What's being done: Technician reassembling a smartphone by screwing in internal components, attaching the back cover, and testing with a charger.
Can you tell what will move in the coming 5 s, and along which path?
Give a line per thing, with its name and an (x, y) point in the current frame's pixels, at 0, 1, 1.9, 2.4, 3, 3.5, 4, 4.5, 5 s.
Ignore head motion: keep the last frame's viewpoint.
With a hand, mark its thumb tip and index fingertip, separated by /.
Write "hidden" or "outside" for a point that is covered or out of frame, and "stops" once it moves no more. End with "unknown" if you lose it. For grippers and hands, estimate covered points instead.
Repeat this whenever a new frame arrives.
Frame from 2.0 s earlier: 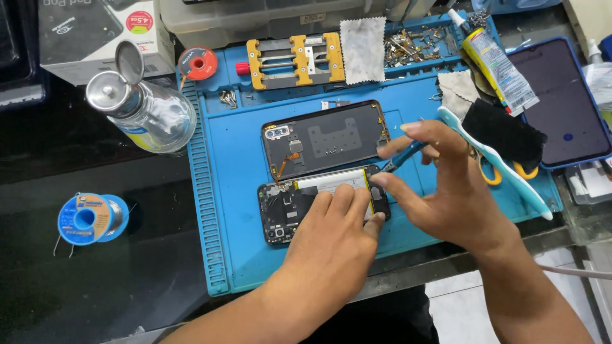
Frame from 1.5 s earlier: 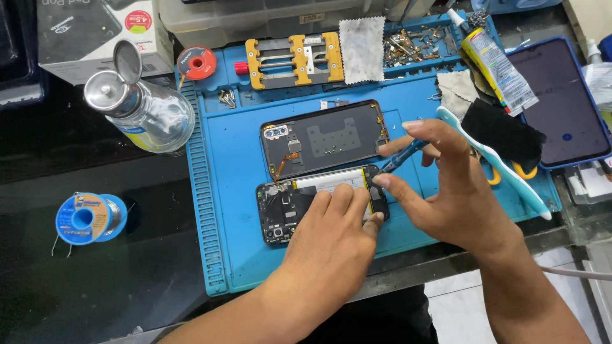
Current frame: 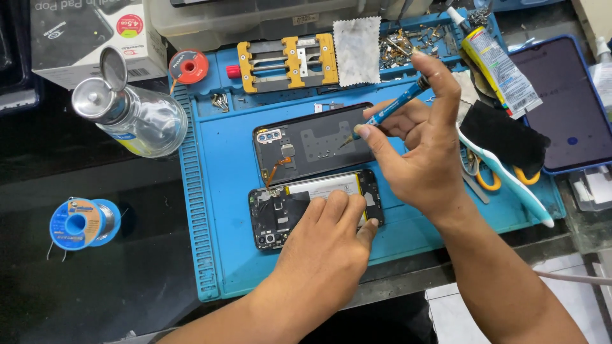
blue precision screwdriver: (390, 109) (401, 112) (441, 112) (438, 159) (430, 160) (390, 176) (397, 168) (396, 162) (388, 166)
right hand: (361, 129)/(414, 63) (364, 138)/(431, 68) (402, 133)/(490, 59) (407, 177)/(465, 122) (400, 180)/(457, 122) (370, 195)/(395, 155) (376, 186)/(403, 148) (374, 187)/(393, 139) (376, 188)/(387, 146)

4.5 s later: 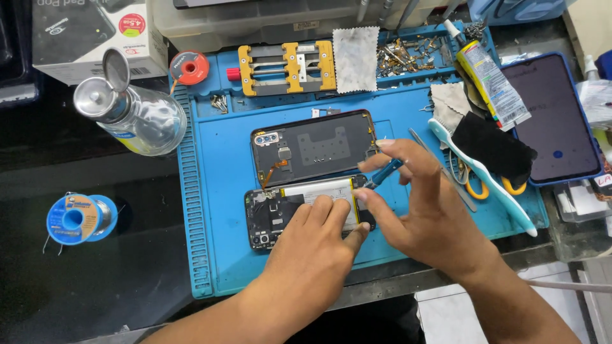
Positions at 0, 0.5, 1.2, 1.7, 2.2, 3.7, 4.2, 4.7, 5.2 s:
blue precision screwdriver: (384, 172) (378, 175) (372, 180) (375, 179) (377, 177) (368, 136) (425, 157) stops
left hand: (344, 247)/(368, 220) (340, 250)/(369, 220) (342, 249)/(368, 219) (341, 249)/(370, 221) (344, 249)/(369, 220) (344, 247)/(354, 232) (349, 248)/(361, 225) stops
right hand: (363, 194)/(383, 150) (366, 196)/(376, 156) (363, 201)/(369, 159) (368, 200)/(376, 163) (369, 199)/(378, 160) (341, 156)/(380, 107) (390, 164)/(450, 119) (396, 166)/(454, 124) (395, 165)/(452, 123)

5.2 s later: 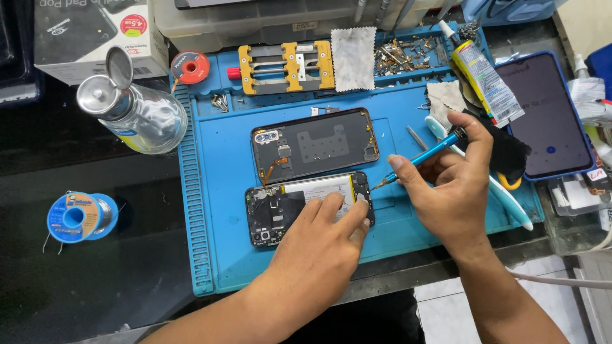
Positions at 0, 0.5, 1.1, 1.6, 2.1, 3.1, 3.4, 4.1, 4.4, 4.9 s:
blue precision screwdriver: (426, 156) (424, 157) (419, 160) (396, 176) (394, 168) (396, 172) (395, 167) (393, 171) stops
right hand: (393, 160)/(447, 119) (395, 159)/(448, 117) (384, 175)/(441, 129) (369, 193)/(402, 162) (375, 190)/(395, 147) (369, 191)/(398, 156) (367, 190)/(396, 150) (373, 193)/(396, 155) (378, 194)/(394, 161) (377, 190)/(390, 161)

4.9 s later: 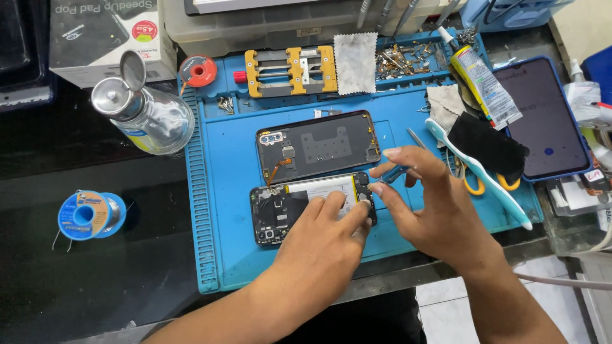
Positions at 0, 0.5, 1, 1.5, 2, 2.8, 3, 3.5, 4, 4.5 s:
blue precision screwdriver: (393, 174) (360, 121) (388, 134) (433, 171) (430, 175) (432, 177) (431, 177) (411, 184) (395, 189) (403, 182)
left hand: (350, 242)/(365, 218) (353, 238)/(358, 224) (353, 239)/(363, 220) (354, 212)/(357, 199) (364, 201)/(357, 199) (349, 199)/(348, 198) stops
right hand: (379, 190)/(391, 160) (334, 143)/(368, 90) (359, 154)/(404, 98) (404, 185)/(464, 137) (399, 190)/(458, 143) (403, 189)/(459, 144) (402, 188)/(457, 143) (386, 202)/(418, 167) (382, 211)/(401, 173) (386, 203)/(408, 162)

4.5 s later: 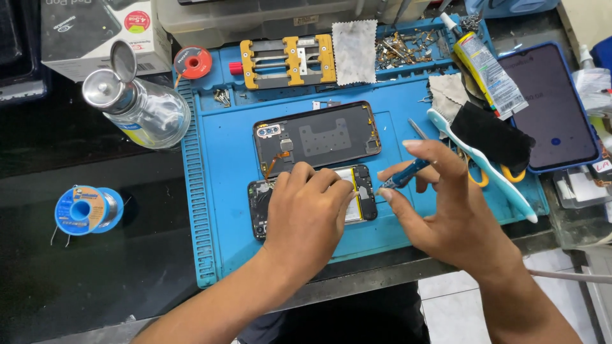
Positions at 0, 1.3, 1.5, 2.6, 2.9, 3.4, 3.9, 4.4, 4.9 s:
blue precision screwdriver: (404, 174) (400, 181) (401, 181) (402, 183) (402, 180) (402, 181) (426, 177) (420, 177) (419, 177)
right hand: (386, 195)/(409, 153) (385, 201)/(408, 165) (379, 203)/(411, 166) (377, 200)/(413, 169) (377, 202)/(411, 166) (381, 201)/(409, 163) (389, 189)/(467, 153) (385, 189)/(457, 152) (383, 191)/(455, 152)

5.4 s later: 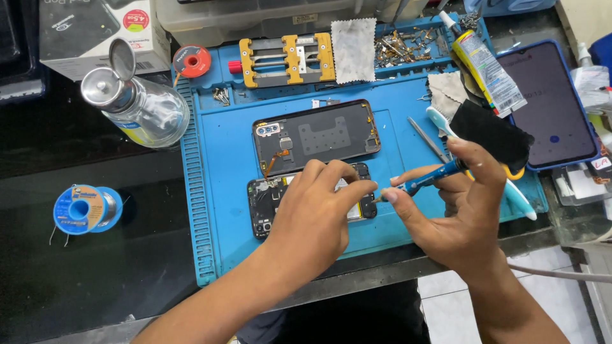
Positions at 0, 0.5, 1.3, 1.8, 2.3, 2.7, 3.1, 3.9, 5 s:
blue precision screwdriver: (424, 180) (413, 185) (390, 207) stops
left hand: (335, 202)/(371, 186) (346, 205)/(375, 204) (337, 204)/(365, 203) (339, 206)/(363, 203) (328, 200)/(350, 200) stops
right hand: (389, 194)/(452, 147) (383, 202)/(425, 153) (369, 225)/(400, 192) (366, 225)/(391, 195) (376, 224)/(395, 193) (366, 226)/(388, 191) (366, 224)/(388, 197) (368, 222)/(388, 186) (373, 224)/(392, 192)

